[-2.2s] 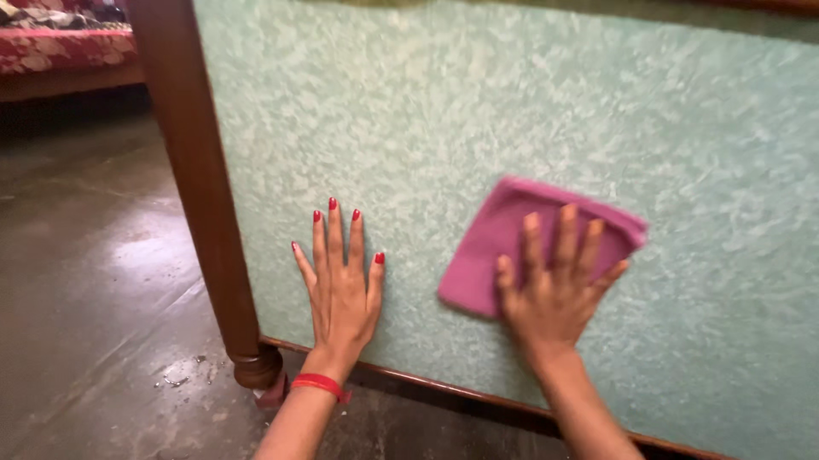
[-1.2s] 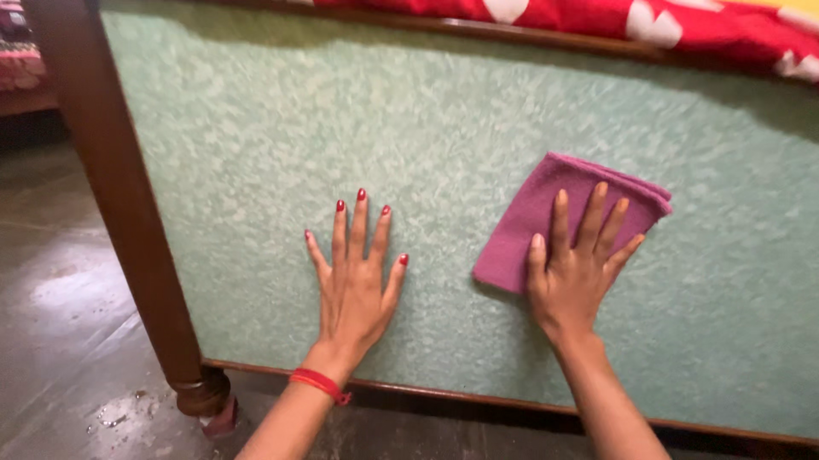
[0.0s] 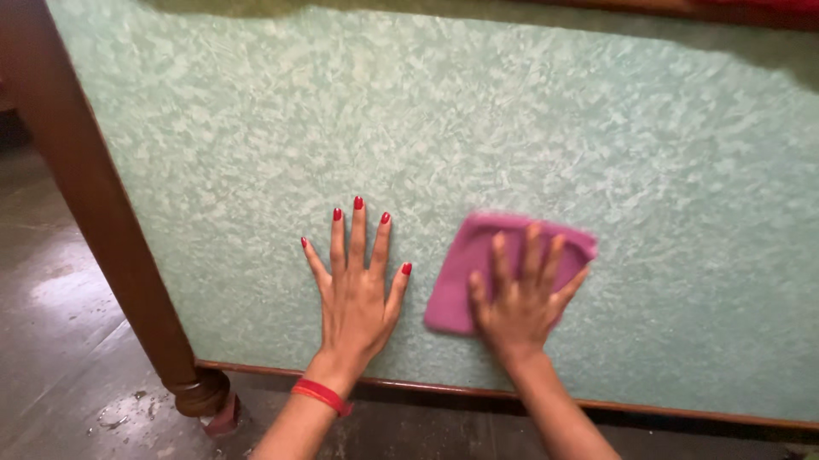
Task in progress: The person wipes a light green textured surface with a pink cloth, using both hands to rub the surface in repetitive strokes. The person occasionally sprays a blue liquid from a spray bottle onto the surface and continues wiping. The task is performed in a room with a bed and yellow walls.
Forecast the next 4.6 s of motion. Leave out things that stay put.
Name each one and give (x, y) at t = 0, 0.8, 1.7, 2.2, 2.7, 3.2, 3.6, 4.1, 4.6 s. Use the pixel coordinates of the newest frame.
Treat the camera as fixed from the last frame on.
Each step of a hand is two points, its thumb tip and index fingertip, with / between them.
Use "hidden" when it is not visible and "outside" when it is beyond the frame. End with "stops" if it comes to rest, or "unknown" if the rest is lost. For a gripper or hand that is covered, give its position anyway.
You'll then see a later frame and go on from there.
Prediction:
pink folded cloth: (508, 275) (541, 257) (450, 155) (696, 147) (469, 133) (587, 197) (487, 199) (467, 90) (194, 153)
left hand: (407, 268)/(387, 213) (408, 249)/(386, 192) (380, 251)/(354, 202) (371, 230)/(324, 178) (355, 220)/(324, 170) (365, 216)/(325, 166) (473, 238)/(458, 185) (545, 136)/(537, 56) (280, 154)/(215, 95)
right hand: (475, 273)/(498, 235) (505, 271)/(534, 214) (404, 187)/(409, 115) (638, 142)/(713, 88) (396, 177)/(422, 98) (529, 223)/(564, 160) (481, 226)/(484, 174) (574, 198)/(615, 151) (573, 207)/(623, 162)

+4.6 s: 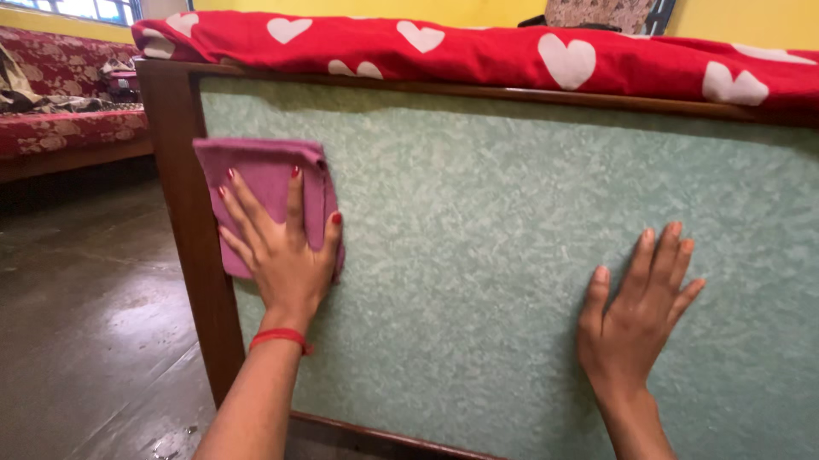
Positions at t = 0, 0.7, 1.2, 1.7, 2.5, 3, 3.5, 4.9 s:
pink folded cloth: (271, 208) (561, 287) (414, 337) (262, 385) (497, 296) (453, 361) (448, 429) (478, 442)
left hand: (338, 213)/(295, 165) (580, 322)/(585, 283) (420, 352)/(412, 312) (270, 399)/(252, 365) (492, 310)/(477, 257) (438, 381)/(436, 346) (441, 454)/(435, 406) outside/(462, 427)
right hand: (601, 275)/(648, 235) (586, 297)/(615, 249) (434, 351)/(440, 308) (284, 395)/(261, 351) (506, 306)/(507, 252) (448, 375)/(463, 339) (457, 439)/(458, 400) outside/(486, 423)

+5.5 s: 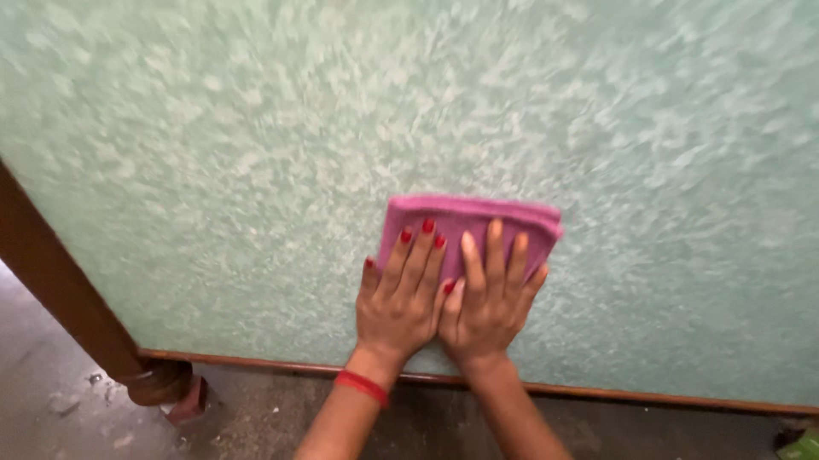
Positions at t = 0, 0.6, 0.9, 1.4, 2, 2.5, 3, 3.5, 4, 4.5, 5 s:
pink folded cloth: (466, 250) (426, 340) (421, 335) (302, 341) (538, 353) (605, 365) (611, 370) (615, 370) (615, 369) outside outside
left hand: (443, 278)/(435, 236) (413, 362)/(404, 323) (399, 350)/(398, 308) (301, 360)/(283, 321) (543, 376)/(533, 337) (641, 409)/(650, 361) (648, 420)/(655, 369) (649, 412)/(659, 367) (653, 404)/(663, 363) outside outside
right hand: (459, 281)/(470, 237) (427, 365)/(422, 326) (409, 359)/(414, 311) (323, 364)/(292, 323) (599, 412)/(610, 362) outside outside outside outside outside outside

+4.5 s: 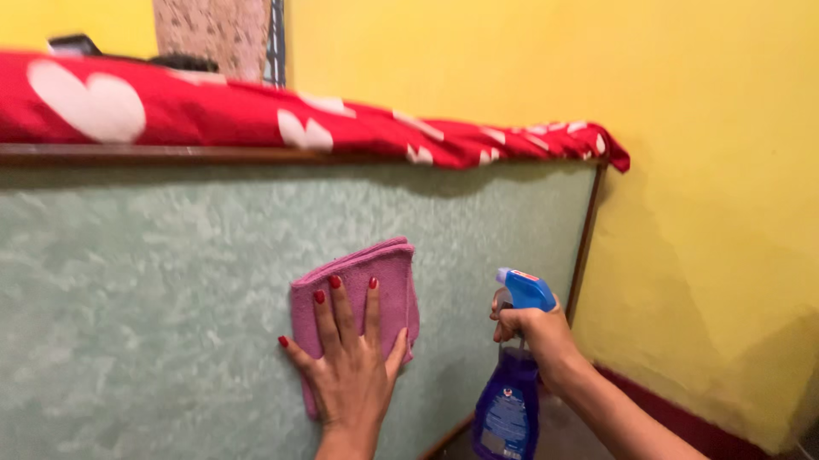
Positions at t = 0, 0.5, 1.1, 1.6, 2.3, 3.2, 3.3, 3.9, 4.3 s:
pink folded cloth: (354, 319) (357, 312) (353, 312) (444, 258) (382, 304) (396, 317) (401, 351) outside outside
blue spray bottle: (511, 377) (499, 320) (524, 307) (555, 280) (537, 333) (518, 393) (509, 411) (502, 449) outside
left hand: (405, 333)/(372, 282) (399, 327)/(365, 275) (401, 329)/(395, 273) (482, 276)/(478, 221) (420, 323)/(405, 270) (435, 337)/(431, 289) (437, 371)/(436, 325) outside/(339, 422) outside/(373, 450)
right hand: (506, 326)/(501, 310) (479, 276)/(476, 263) (497, 266)/(494, 255) (501, 287)/(489, 278) (486, 347)/(476, 338) (476, 397)/(468, 388) (471, 413)/(465, 407) (472, 459)/(467, 455) outside/(479, 451)

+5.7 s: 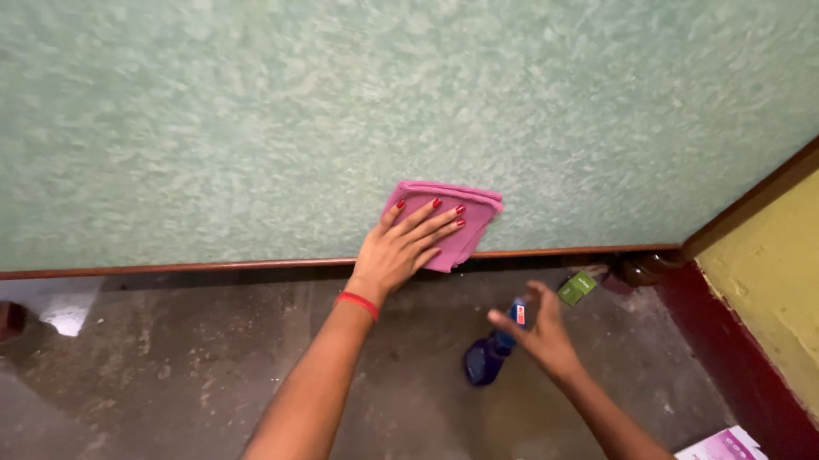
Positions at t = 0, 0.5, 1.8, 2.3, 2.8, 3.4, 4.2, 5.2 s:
pink folded cloth: (440, 225) (374, 89) outside outside outside (421, 127) (348, 152) (357, 154)
left hand: (437, 245)/(461, 217) (389, 114)/(401, 55) outside outside outside (403, 152)/(397, 105) (328, 176)/(308, 139) (351, 169)/(325, 121)
right hand: (493, 316)/(533, 281) (397, 112)/(396, 35) outside outside outside (416, 154)/(438, 115) (343, 167)/(352, 131) (361, 158)/(362, 111)

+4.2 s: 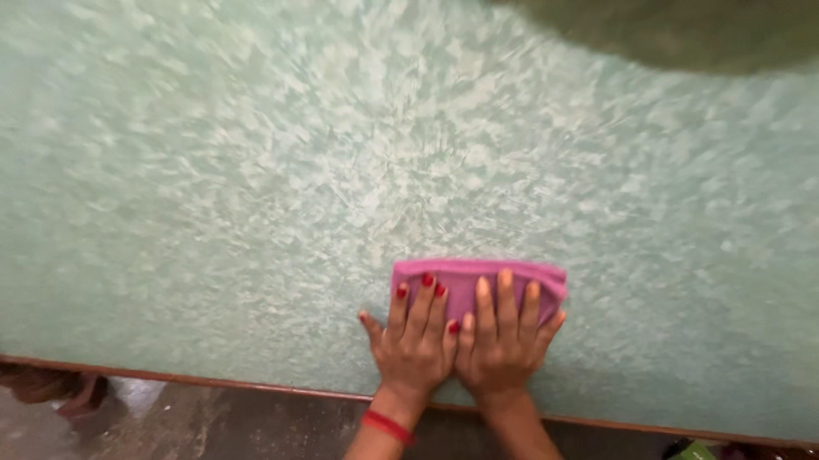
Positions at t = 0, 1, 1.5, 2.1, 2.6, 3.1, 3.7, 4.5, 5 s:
pink folded cloth: (477, 300) (492, 310) (531, 313) (495, 399) (445, 279) (410, 364) (426, 354) (318, 357) (306, 358)
left hand: (451, 320)/(439, 283) (480, 321)/(465, 275) (507, 334)/(508, 294) (479, 418)/(481, 379) (433, 288)/(423, 245) (403, 375)/(390, 344) (436, 359)/(410, 323) (318, 373)/(300, 345) (321, 367)/(292, 331)
right hand: (470, 316)/(485, 282) (495, 315)/(507, 272) (522, 337)/(535, 307) (489, 413)/(501, 381) (437, 298)/(445, 262) (407, 381)/(410, 357) (439, 376)/(435, 337) (329, 389)/(316, 355) (328, 374)/(307, 336)

